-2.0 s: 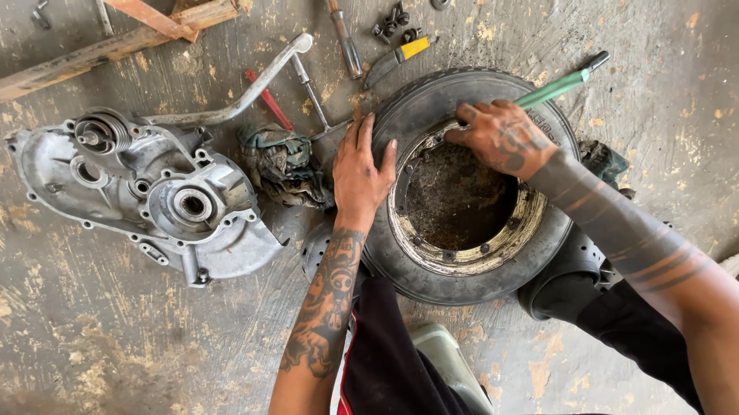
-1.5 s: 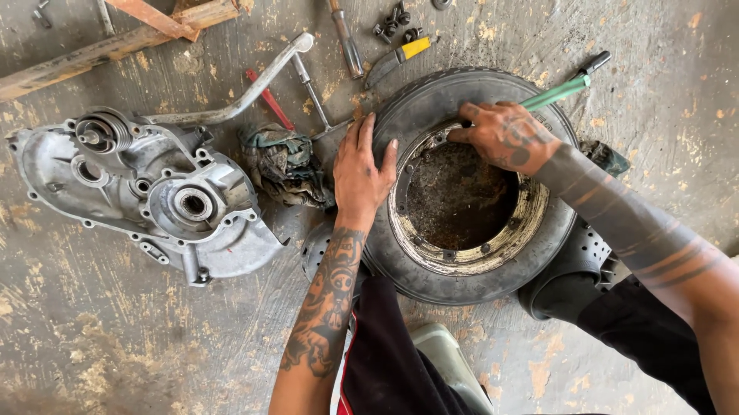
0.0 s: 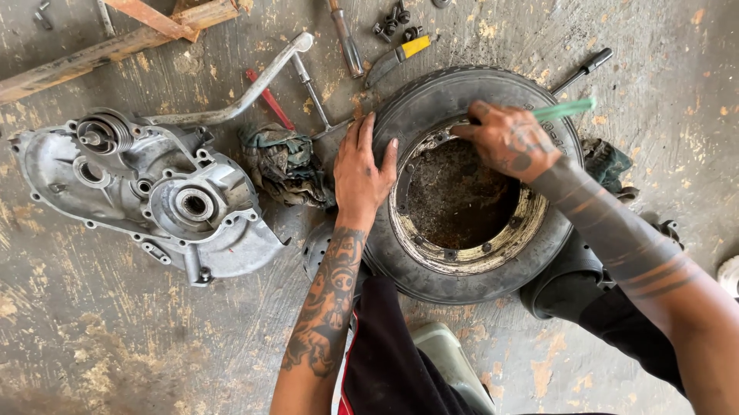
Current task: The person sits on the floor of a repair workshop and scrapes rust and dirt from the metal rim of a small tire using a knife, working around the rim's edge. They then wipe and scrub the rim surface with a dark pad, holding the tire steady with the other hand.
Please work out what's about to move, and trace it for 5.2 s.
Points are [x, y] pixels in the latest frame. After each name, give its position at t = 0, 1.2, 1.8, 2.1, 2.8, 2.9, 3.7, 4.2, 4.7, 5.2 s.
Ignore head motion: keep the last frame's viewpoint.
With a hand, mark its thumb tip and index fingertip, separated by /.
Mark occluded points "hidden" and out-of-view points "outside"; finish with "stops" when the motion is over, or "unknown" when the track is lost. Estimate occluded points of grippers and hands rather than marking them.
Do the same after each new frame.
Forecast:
green-handled knife: [538, 114] [478, 188] [497, 235] [499, 223] [504, 218] [501, 220] [510, 212] [510, 210] [512, 211] [515, 203]
right hand: [476, 126]/[460, 129] [468, 193]/[459, 176] [440, 182]/[442, 168] [441, 183]/[442, 170] [450, 178]/[450, 168] [448, 181]/[445, 177] [459, 175]/[456, 173] [458, 177]/[457, 175] [455, 184]/[451, 171] [459, 180]/[455, 166]

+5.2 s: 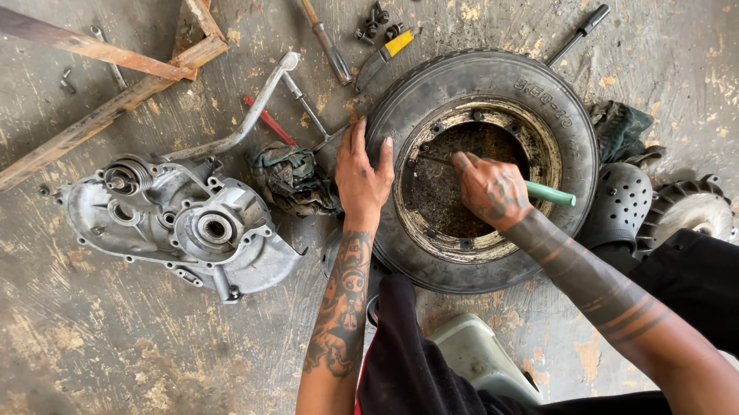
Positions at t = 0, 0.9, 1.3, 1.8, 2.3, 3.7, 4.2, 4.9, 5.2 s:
green-handled knife: [530, 188] [524, 175] [512, 143] [518, 214] [522, 194] [519, 186] [518, 180] [523, 168] [521, 172]
right hand: [468, 172]/[462, 159] [459, 163]/[452, 154] [456, 166]/[439, 165] [455, 198]/[447, 190] [451, 181]/[449, 169] [447, 186]/[435, 181] [445, 195]/[436, 184] [448, 181]/[441, 176] [456, 189]/[448, 187]

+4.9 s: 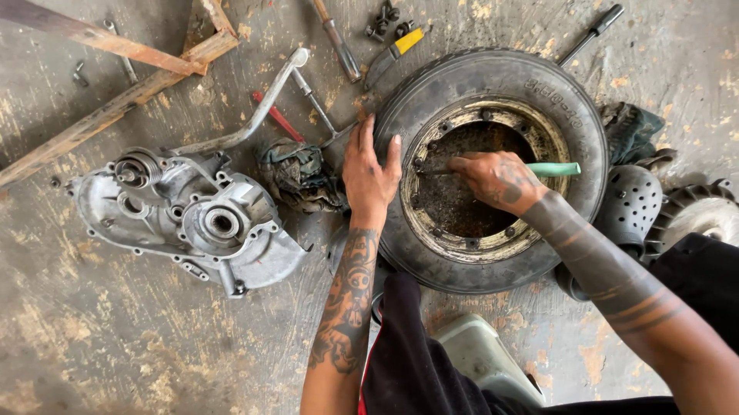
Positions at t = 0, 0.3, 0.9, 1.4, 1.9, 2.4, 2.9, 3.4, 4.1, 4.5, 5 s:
green-handled knife: [531, 169] [530, 174] [532, 171] [529, 176] [524, 184] [528, 180] [527, 176] [533, 186] [536, 180] [527, 189] [524, 206]
right hand: [455, 181]/[448, 176] [463, 190]/[455, 187] [461, 167]/[446, 163] [456, 174]/[444, 166] [451, 188]/[439, 183] [453, 188]/[448, 185] [455, 183]/[443, 178] [468, 180]/[457, 170] [472, 178]/[461, 173] [458, 194]/[448, 190] [455, 186]/[450, 178]

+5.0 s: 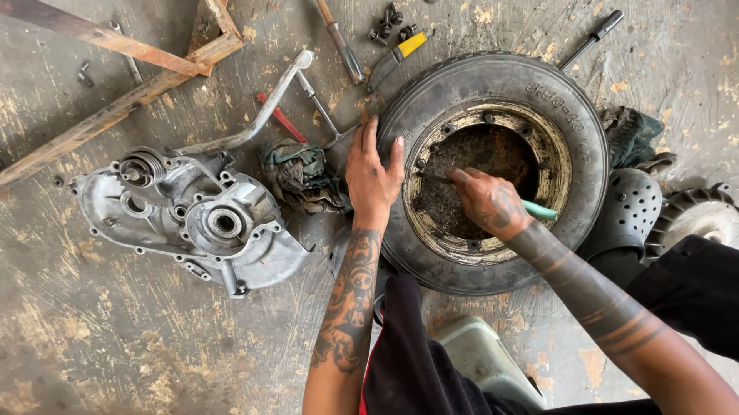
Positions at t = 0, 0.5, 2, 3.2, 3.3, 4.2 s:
green-handled knife: [525, 206] [451, 178] [502, 110] [488, 72] [485, 73] [449, 245]
right hand: [457, 187]/[451, 179] [456, 188]/[455, 178] [456, 154]/[446, 152] [443, 131]/[435, 128] [442, 133]/[434, 132] [433, 223]/[427, 214]

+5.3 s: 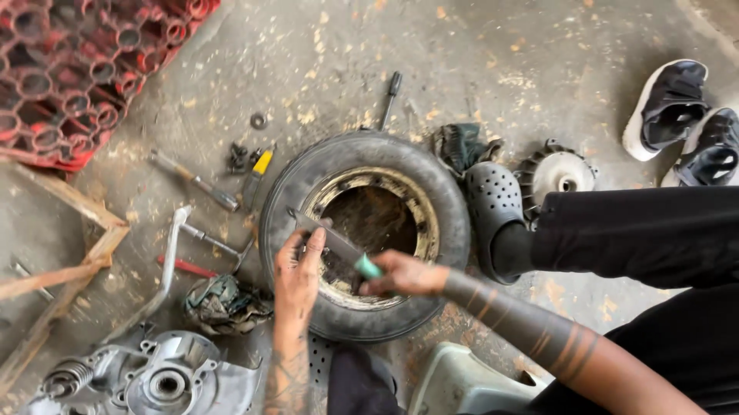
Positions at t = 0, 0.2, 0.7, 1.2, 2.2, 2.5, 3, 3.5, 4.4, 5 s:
green-handled knife: [356, 258] [468, 113] [516, 61] hidden outside outside [404, 395] [435, 279] [495, 195] [482, 183]
dark green scrubbing rag: [462, 148] [462, 159] [470, 129] outside outside outside outside outside [262, 223] [355, 163]
left hand: [321, 233]/[330, 235] [298, 281]/[297, 251] outside/[146, 392] outside outside/[251, 398] outside outside/[205, 414] outside [267, 225]/[260, 202] [355, 181]/[347, 167]
right hand: [363, 293]/[371, 293] [450, 145]/[451, 144] [481, 101]/[488, 101] outside outside/[403, 379] outside [447, 372]/[434, 389] [472, 277]/[437, 271] [536, 221]/[514, 209] [507, 197]/[492, 189]

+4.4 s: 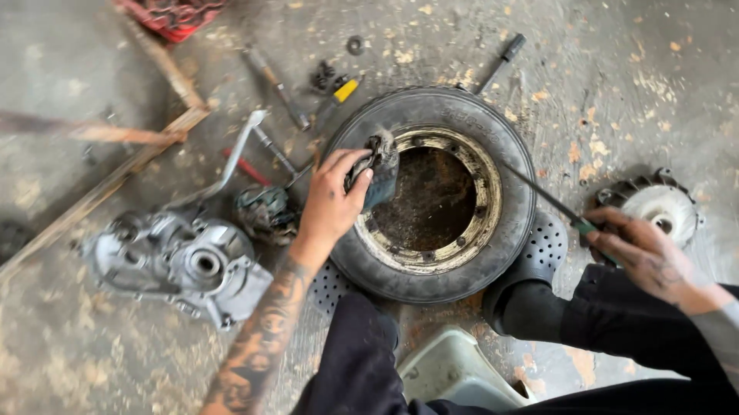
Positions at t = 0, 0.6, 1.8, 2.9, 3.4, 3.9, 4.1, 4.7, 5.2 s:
green-handled knife: [563, 212] [553, 212] [567, 202] [565, 198] [563, 176] [535, 161] [543, 176] stops
dark green scrubbing rag: [378, 168] [440, 152] [441, 183] [431, 226] [429, 228] [424, 230] [484, 224] [407, 158] [357, 151]
left hand: [368, 173]/[368, 153] [434, 162]/[430, 148] [435, 170]/[428, 155] [440, 245]/[441, 252] [357, 263]/[363, 258] [421, 210]/[428, 197] [483, 208]/[484, 191] [318, 201]/[299, 188] [303, 195]/[295, 178]
right hand: [596, 246]/[579, 230] [576, 216]/[563, 206] [579, 214]/[572, 208] [573, 217]/[568, 213] [582, 205]/[583, 204] [543, 188]/[561, 164] [509, 228]/[473, 185] [408, 164]/[414, 152] [357, 152]/[363, 145]

